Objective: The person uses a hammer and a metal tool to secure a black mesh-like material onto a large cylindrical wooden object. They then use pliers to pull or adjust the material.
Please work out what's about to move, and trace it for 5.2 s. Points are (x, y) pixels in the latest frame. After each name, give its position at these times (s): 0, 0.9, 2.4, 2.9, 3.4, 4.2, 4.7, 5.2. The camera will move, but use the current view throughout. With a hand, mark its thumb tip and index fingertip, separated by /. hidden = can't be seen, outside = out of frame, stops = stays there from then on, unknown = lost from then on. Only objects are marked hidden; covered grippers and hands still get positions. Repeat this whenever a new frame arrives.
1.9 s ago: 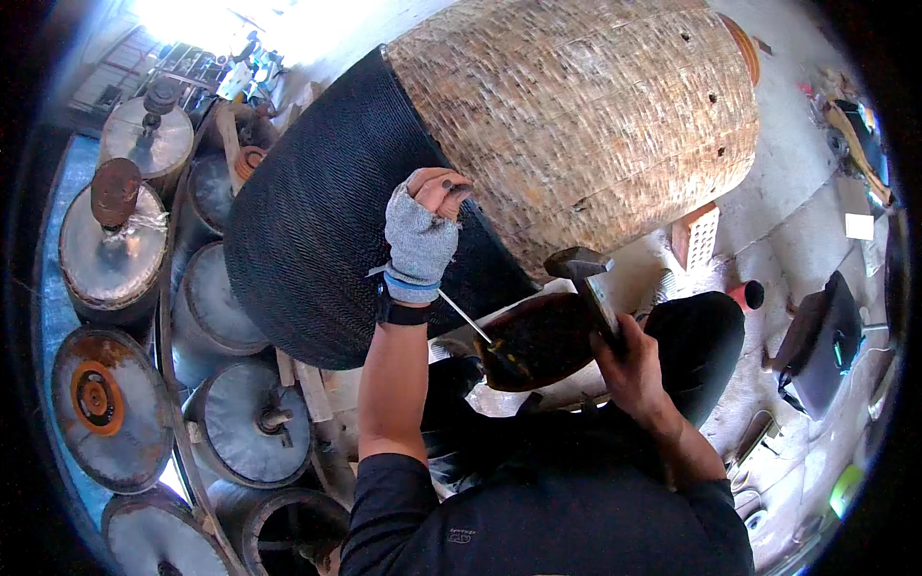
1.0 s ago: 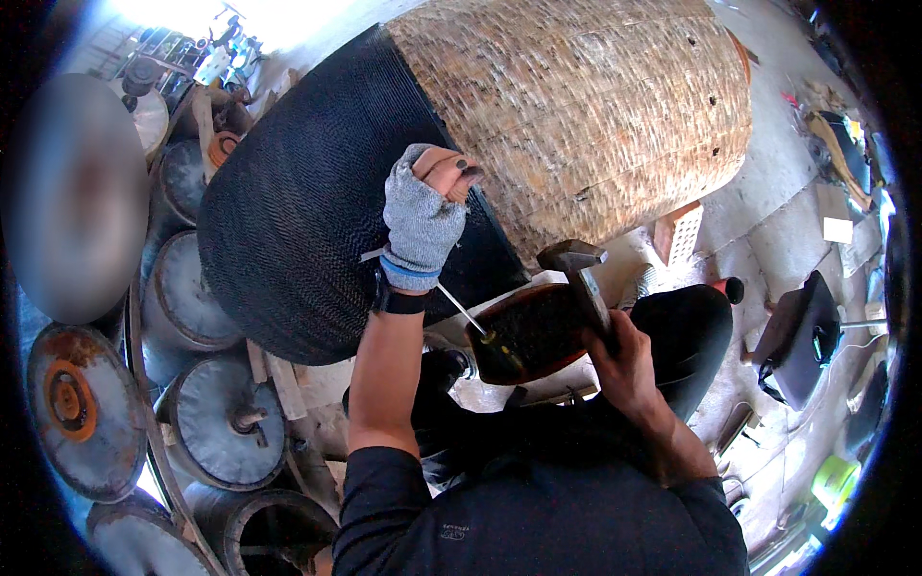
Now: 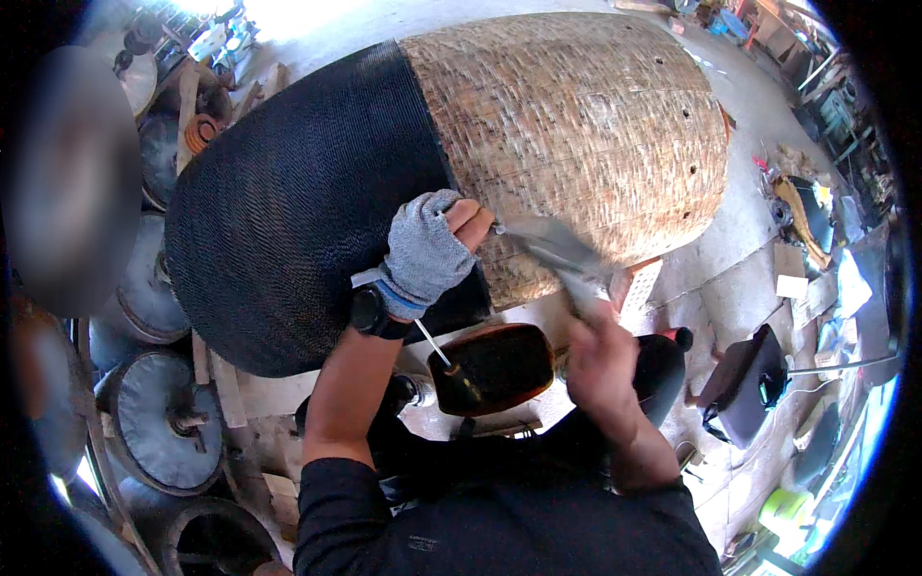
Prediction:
steel hammer with wooden handle: (573, 276) (697, 356) (592, 293) (566, 304) (550, 306) (551, 288) (543, 270) (526, 269)
left hand: (476, 234)/(484, 217) (480, 239)/(484, 225) (505, 385)/(510, 372) (508, 391)/(503, 388) (505, 392)/(504, 382) (456, 248)/(458, 205) (465, 241)/(457, 177) (458, 239)/(454, 172)
right hand: (576, 320)/(586, 309) (615, 344)/(598, 334) (588, 330)/(577, 343) (553, 347)/(570, 352) (545, 352)/(554, 342) (546, 329)/(553, 310) (539, 316)/(545, 298) (531, 310)/(538, 295)

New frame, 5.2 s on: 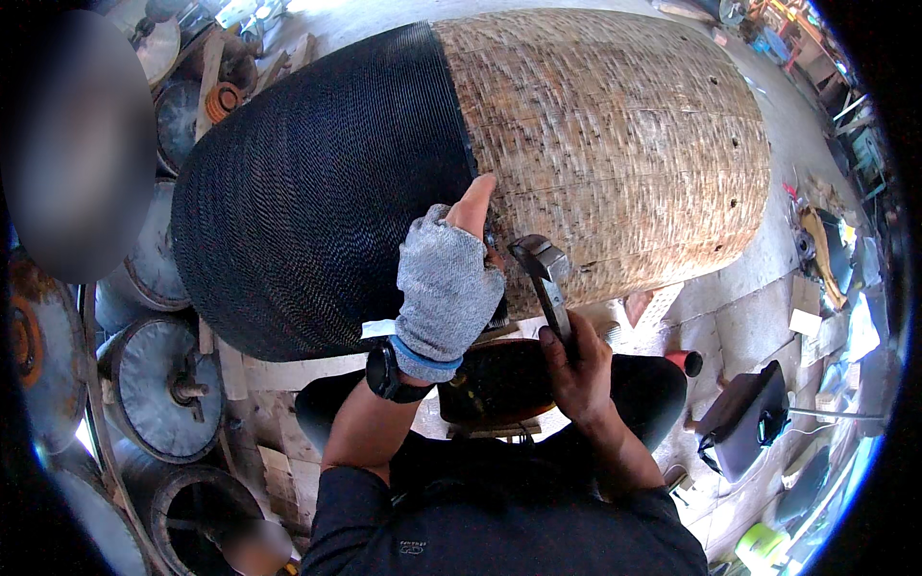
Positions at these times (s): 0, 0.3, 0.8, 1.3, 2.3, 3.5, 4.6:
steel hammer with wooden handle: (547, 288) (546, 286) (542, 276) (556, 274) (580, 287) (593, 294) (618, 335)
left hand: (479, 252)/(482, 180) (487, 250)/(498, 172) (499, 253)/(470, 174) (500, 256)/(467, 172) (506, 261)/(443, 205) (509, 263)/(445, 226) (514, 269)/(450, 225)
right hand: (548, 333)/(557, 316) (546, 338)/(557, 310) (553, 324)/(561, 299) (558, 322)/(570, 308) (574, 325)/(575, 308) (573, 333)/(568, 322) (589, 355)/(585, 337)

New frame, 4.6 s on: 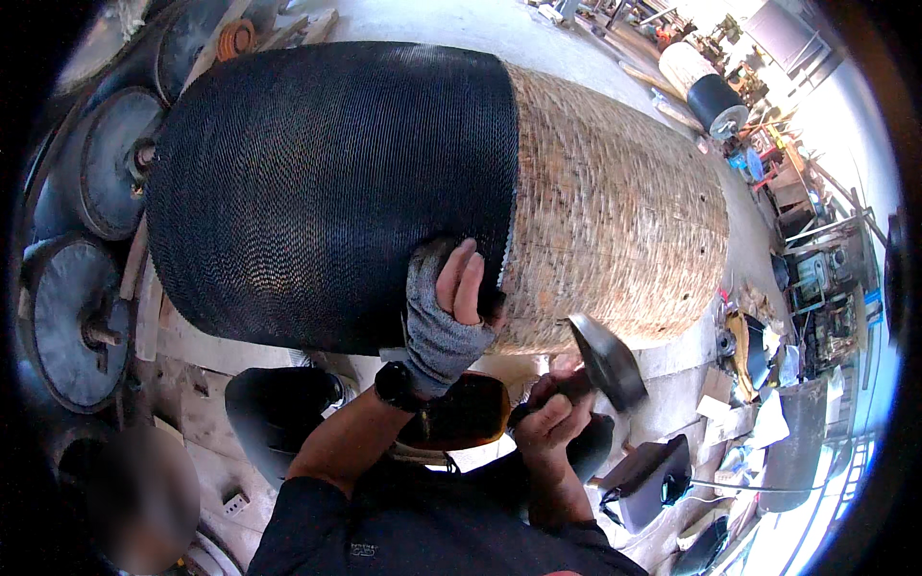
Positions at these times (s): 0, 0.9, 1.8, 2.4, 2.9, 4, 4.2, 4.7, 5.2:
steel hammer with wooden handle: (585, 380) (563, 297) (579, 297) (512, 323) (522, 339) (532, 375) (527, 373) (516, 365) (508, 353)
left hand: (501, 306)/(472, 252) (502, 306)/(471, 257) (494, 367)/(493, 325) (461, 423)/(460, 417) (467, 379)/(474, 365) (464, 281)/(483, 268) (471, 335)/(484, 315) (474, 337)/(491, 299) (484, 337)/(490, 288)
right hand: (561, 392)/(552, 378) (548, 331)/(544, 337) (579, 318)/(552, 333) (519, 352)/(494, 369) (504, 383)/(511, 385) (512, 412)/(518, 415) (509, 413)/(515, 410) (504, 402)/(512, 407) (509, 394)/(516, 389)

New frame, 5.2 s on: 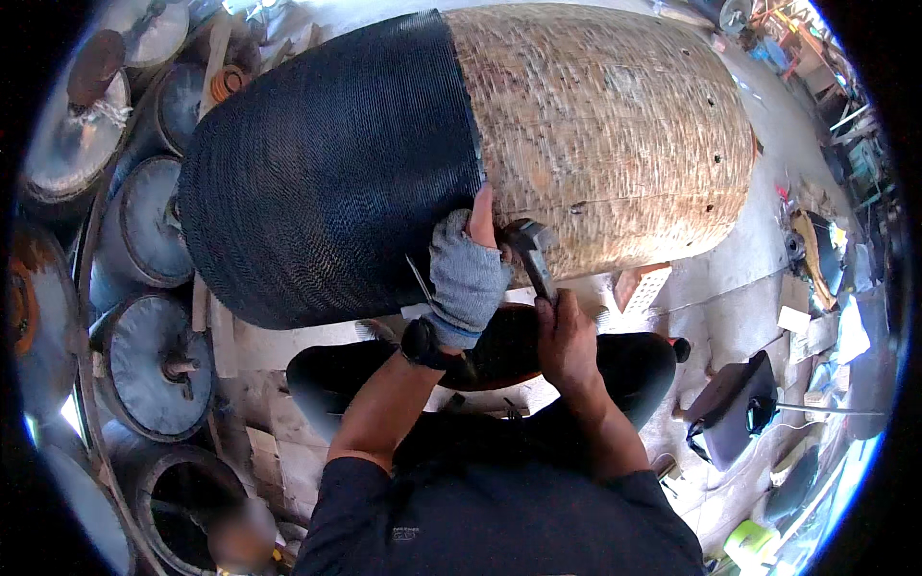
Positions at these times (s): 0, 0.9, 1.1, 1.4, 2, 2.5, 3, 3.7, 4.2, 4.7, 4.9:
steel hammer with wooden handle: (534, 264) (552, 267) (559, 268) (560, 288) (529, 320) (529, 320) (532, 317) (596, 287) (574, 294) (564, 295) (565, 289)
small metal punch: hidden hidden hidden hidden hidden hidden hidden (401, 175) (467, 207) (484, 213) (485, 213)
left hand: (503, 250)/(484, 191) (526, 351)/(521, 345) (522, 348)/(519, 340) (501, 352)/(493, 346) (516, 367)/(516, 343) (508, 353)/(507, 336) (523, 355)/(526, 335) (417, 167)/(421, 165) (479, 207)/(483, 203) (487, 214)/(493, 210) (488, 213)/(493, 210)
right hand: (545, 309)/(553, 304) (550, 305)/(556, 312) (560, 308)/(561, 315) (559, 324)/(561, 336) (528, 358)/(539, 348) (525, 357)/(539, 349) (527, 353)/(541, 348) (575, 304)/(605, 274) (569, 334)/(579, 322) (559, 336)/(569, 326) (559, 337)/(573, 320)

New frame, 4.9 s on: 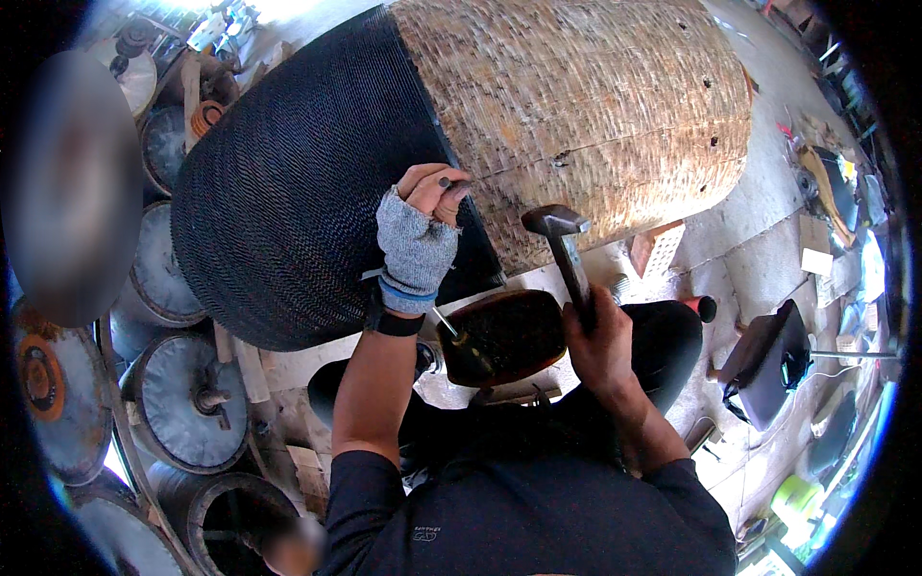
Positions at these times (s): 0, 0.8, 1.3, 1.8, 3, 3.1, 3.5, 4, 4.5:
steel hammer with wooden handle: (565, 253) (570, 225) (673, 302) (567, 223) (549, 299) (554, 297) (587, 261) (551, 237) (532, 222)
small metal punch: (452, 183) (493, 196) (497, 199) (491, 189) hidden hidden hidden hidden hidden
left hand: (456, 183)/(461, 177) (477, 208)/(485, 186) (483, 209)/(488, 191) (480, 203)/(484, 183) (525, 356)/(525, 346) (526, 354)/(527, 343) (474, 260)/(479, 237) (466, 213)/(438, 153) (477, 210)/(429, 144)
right hand: (567, 308)/(580, 287) (592, 286)/(600, 264) (617, 316)/(610, 315) (585, 286)/(590, 283) (556, 345)/(566, 327) (556, 341)/(566, 317) (569, 301)/(574, 296) (549, 283)/(558, 270) (547, 268)/(552, 252)

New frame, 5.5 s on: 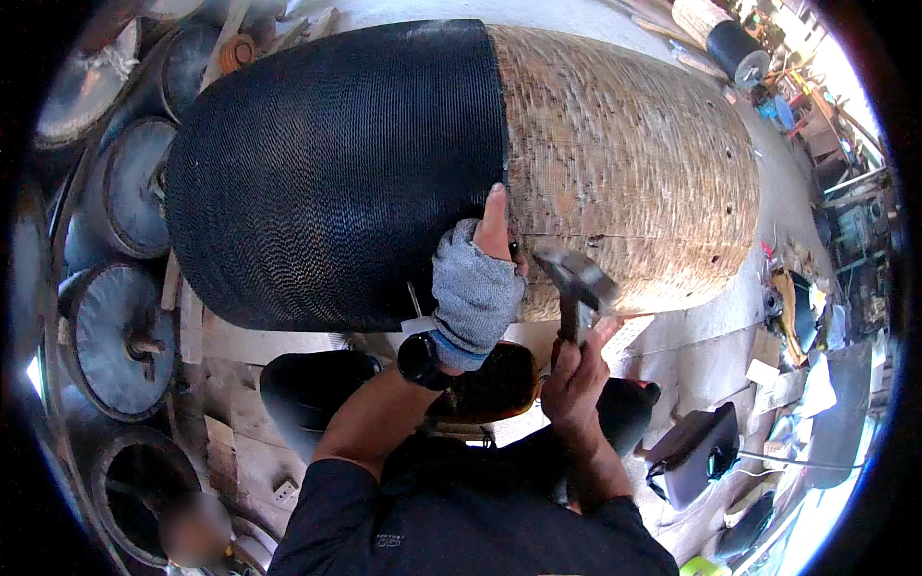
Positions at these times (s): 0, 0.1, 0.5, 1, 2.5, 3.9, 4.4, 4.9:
steel hammer with wooden handle: (575, 301) (546, 276) (567, 281) (551, 283) (589, 298) (591, 301) (563, 279) (562, 274)
left hand: (512, 260)/(487, 183) (512, 257)/(487, 178) (511, 257)/(484, 184) (512, 266)/(475, 215) (515, 264)/(478, 208) (518, 267)/(486, 206) (513, 281)/(482, 213) (510, 285)/(483, 219)
right hand: (560, 341)/(565, 330) (558, 330)/(562, 319) (568, 329)/(568, 327) (558, 324)/(555, 322) (574, 334)/(565, 332) (576, 338)/(572, 327) (570, 304)/(552, 329) (567, 313)/(571, 326)

